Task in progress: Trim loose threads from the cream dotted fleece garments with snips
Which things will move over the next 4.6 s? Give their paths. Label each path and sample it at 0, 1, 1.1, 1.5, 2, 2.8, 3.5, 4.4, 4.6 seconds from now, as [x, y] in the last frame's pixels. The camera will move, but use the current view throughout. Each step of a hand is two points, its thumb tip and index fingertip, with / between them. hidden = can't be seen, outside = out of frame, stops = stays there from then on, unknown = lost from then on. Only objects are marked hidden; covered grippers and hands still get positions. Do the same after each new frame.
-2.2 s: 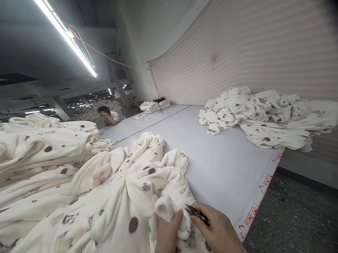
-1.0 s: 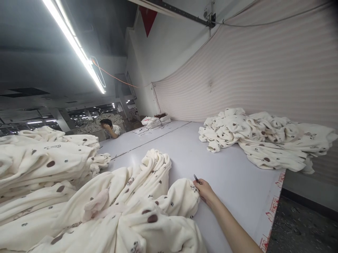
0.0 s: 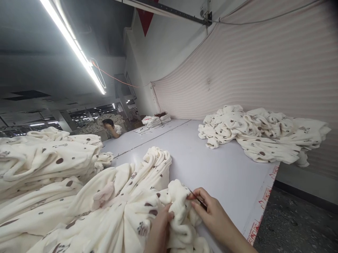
black thread snips: [199, 200] [195, 212] [196, 210] [198, 212] [197, 230] [199, 217] hidden [196, 252] outside
tied bundle of cream dotted fleece garments: [124, 211] [119, 215] [118, 215] [118, 216] [118, 220] [114, 220] [116, 227] [110, 242] [105, 246]
left hand: [174, 211]/[180, 205] [171, 209]/[181, 205] [173, 212]/[182, 206] [175, 219]/[182, 208] [167, 221]/[167, 212] [164, 224]/[162, 210] [177, 233]/[173, 221] [178, 252]/[174, 222] outside/[174, 225]
right hand: [193, 200]/[192, 202] [191, 211]/[187, 207] [191, 212]/[186, 207] [192, 210]/[189, 213] [192, 230]/[189, 224] [189, 215]/[185, 214] unknown

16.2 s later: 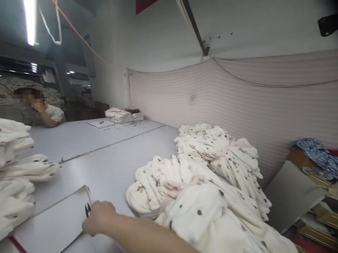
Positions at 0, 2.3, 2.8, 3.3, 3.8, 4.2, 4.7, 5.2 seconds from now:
black thread snips: hidden [307, 207] outside outside outside outside outside outside
tied bundle of cream dotted fleece garments: [195, 207] outside outside outside outside outside outside outside
right hand: [86, 225]/[89, 218] [309, 205]/[282, 197] outside outside outside outside outside outside

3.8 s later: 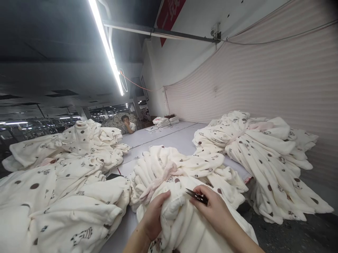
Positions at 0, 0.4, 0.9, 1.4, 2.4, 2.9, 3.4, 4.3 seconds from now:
black thread snips: [197, 196] [201, 196] [205, 187] [223, 201] [256, 228] [244, 239] [234, 222] [232, 219]
tied bundle of cream dotted fleece garments: [182, 195] [184, 195] [187, 195] [191, 197] [200, 196] [198, 196] [200, 198] [200, 200]
left hand: [171, 191]/[178, 187] [174, 188]/[183, 191] [174, 184]/[177, 184] [176, 166]/[178, 167] [222, 219]/[225, 216] [217, 221]/[214, 211] [207, 211]/[211, 215] [207, 207]/[213, 209]
right hand: [192, 197]/[193, 197] [193, 196]/[190, 192] [198, 192]/[197, 198] [217, 198]/[213, 192] [248, 224]/[243, 219] [239, 235]/[236, 233] [231, 227]/[224, 212] [227, 218]/[220, 209]

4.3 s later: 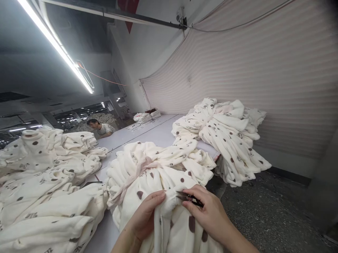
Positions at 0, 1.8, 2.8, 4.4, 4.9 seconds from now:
black thread snips: [190, 199] [212, 181] [177, 190] [171, 191] [182, 178]
tied bundle of cream dotted fleece garments: [161, 190] [169, 190] [159, 183] [156, 186] [156, 188]
left hand: [168, 195]/[174, 195] [142, 175]/[142, 176] [163, 186]/[164, 183] [152, 180]/[158, 193] [148, 181]/[151, 179]
right hand: [185, 199]/[181, 192] [205, 179]/[202, 175] [174, 188]/[170, 186] [169, 192]/[166, 186] [176, 181]/[177, 186]

